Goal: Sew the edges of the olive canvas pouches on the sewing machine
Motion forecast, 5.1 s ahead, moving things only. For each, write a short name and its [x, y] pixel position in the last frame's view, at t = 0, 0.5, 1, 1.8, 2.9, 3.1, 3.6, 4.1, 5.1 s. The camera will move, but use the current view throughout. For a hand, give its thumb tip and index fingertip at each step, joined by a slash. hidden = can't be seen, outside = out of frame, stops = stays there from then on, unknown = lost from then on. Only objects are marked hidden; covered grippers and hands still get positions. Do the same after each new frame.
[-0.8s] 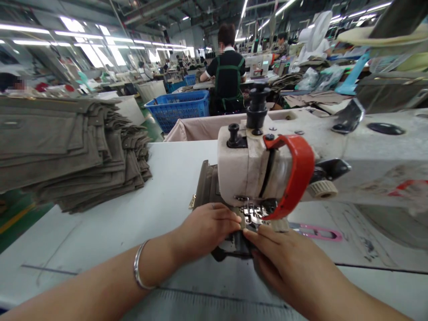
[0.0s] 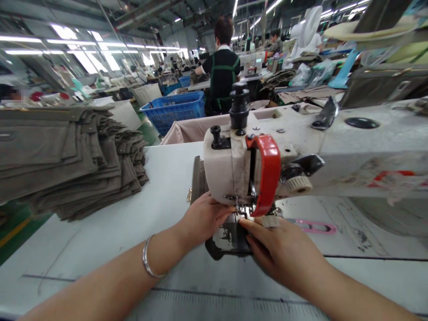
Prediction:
olive canvas zip pouch: [202, 183] [197, 234] [196, 247] [199, 236] [198, 195] [197, 204] [198, 201] stops
pink thread snips: [309, 226] [309, 226] [309, 226] [309, 226] [327, 228] [340, 227] stops
left hand: [231, 212]/[236, 211] [234, 244]/[240, 231] [245, 293]/[247, 256] [236, 269]/[250, 254] [229, 228]/[235, 223] [235, 229]/[240, 228] [236, 224]/[242, 226] [233, 218]/[239, 218] [235, 218]/[240, 218]
right hand: [254, 236]/[241, 222] [256, 235]/[245, 232] [259, 245]/[241, 234] [261, 248]/[246, 246] [263, 223]/[262, 224] [255, 232]/[250, 228] [253, 230]/[242, 230] [252, 221]/[243, 221] [251, 222]/[248, 225]

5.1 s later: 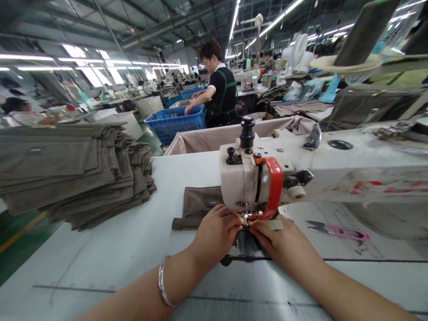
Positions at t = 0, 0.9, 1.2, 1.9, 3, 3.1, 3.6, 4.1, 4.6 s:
olive canvas zip pouch: [204, 207] [202, 251] outside hidden hidden hidden hidden outside outside
left hand: [241, 226]/[245, 225] [176, 237]/[172, 231] [189, 313]/[188, 311] unknown
right hand: [255, 228]/[253, 232] outside outside/[245, 265] unknown

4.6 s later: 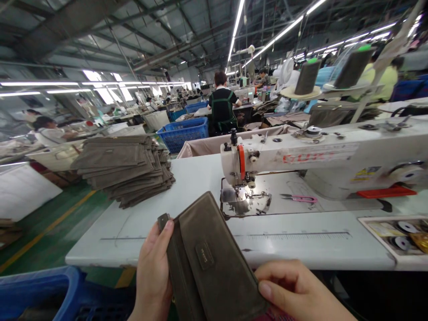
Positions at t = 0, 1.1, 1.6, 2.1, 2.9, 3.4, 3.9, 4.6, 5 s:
olive canvas zip pouch: [110, 155] [110, 155] [113, 153] [190, 234] [215, 271] [233, 280] [232, 280] [211, 198] [213, 204]
left hand: [175, 221]/[176, 217] [78, 210]/[85, 197] [122, 155]/[119, 151] [196, 217]/[196, 205] [218, 248]/[224, 234] [226, 255]/[227, 245] [224, 251]/[227, 251] [231, 183]/[235, 179] [235, 201]/[241, 198]

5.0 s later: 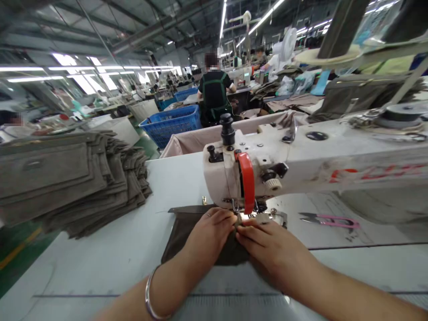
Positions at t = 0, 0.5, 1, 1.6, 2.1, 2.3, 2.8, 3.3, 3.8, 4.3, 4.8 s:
olive canvas zip pouch: [201, 235] [203, 233] [205, 231] [200, 227] [205, 231] [204, 230] [203, 222] [205, 219] [206, 217] [202, 205] [202, 197]
left hand: [233, 226]/[241, 220] [231, 223]/[238, 223] [230, 222]/[238, 220] [232, 260]/[240, 233] [221, 228]/[233, 222] [235, 245]/[245, 231] [237, 236]/[246, 226] [237, 246]/[245, 242] [238, 246]/[245, 246] [233, 231]/[243, 230] [231, 217]/[238, 217]
right hand: [247, 247]/[235, 237] [246, 245]/[233, 237] [248, 245]/[233, 235] [283, 238]/[262, 232] [257, 257]/[240, 250] [252, 267]/[241, 266] [252, 258]/[239, 253] [258, 256]/[253, 263] [259, 248]/[244, 248] [255, 240]/[244, 237] [251, 239]/[239, 229]

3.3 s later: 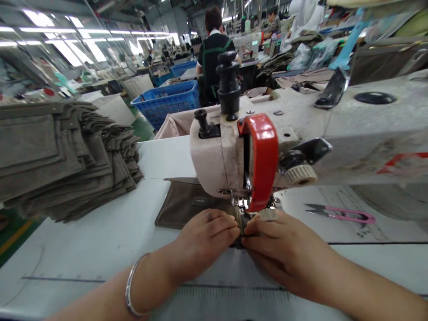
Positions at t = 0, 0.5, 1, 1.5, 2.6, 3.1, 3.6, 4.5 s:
olive canvas zip pouch: [199, 209] [200, 207] [197, 193] [197, 184] [211, 259] [207, 260] [213, 263] [215, 263]
left hand: [234, 238]/[242, 233] [235, 238]/[243, 238] [230, 221]/[241, 221] [228, 206]/[236, 206] [198, 228]/[193, 212] [181, 245]/[195, 232] outside outside
right hand: [256, 249]/[250, 256] [258, 242]/[242, 240] [254, 232]/[242, 227] [250, 230]/[237, 219] [253, 238]/[247, 240] [237, 281]/[241, 267] outside outside

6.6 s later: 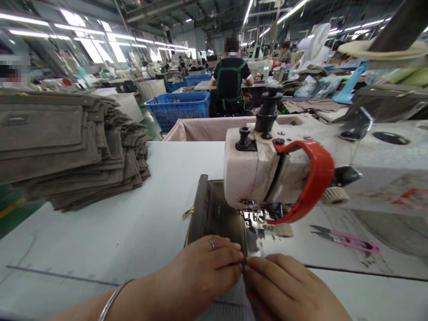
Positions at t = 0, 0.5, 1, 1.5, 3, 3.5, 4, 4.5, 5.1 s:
olive canvas zip pouch: [217, 218] [215, 196] [212, 182] [211, 182] [200, 235] [200, 209] [202, 198] [201, 207] [202, 198]
left hand: [237, 282]/[246, 276] [237, 242]/[245, 236] [235, 219]/[240, 217] [235, 216]/[242, 215] [245, 278]/[256, 260] [241, 242]/[252, 231] [233, 232]/[238, 227] [241, 236]/[247, 236] [238, 221]/[243, 223]
right hand: [259, 284]/[244, 271] [256, 251]/[243, 236] [256, 242]/[243, 232] [255, 242]/[244, 233] [262, 251]/[245, 245] [266, 244]/[249, 233] [266, 231]/[264, 234] [257, 241]/[249, 241] [257, 229]/[248, 228]

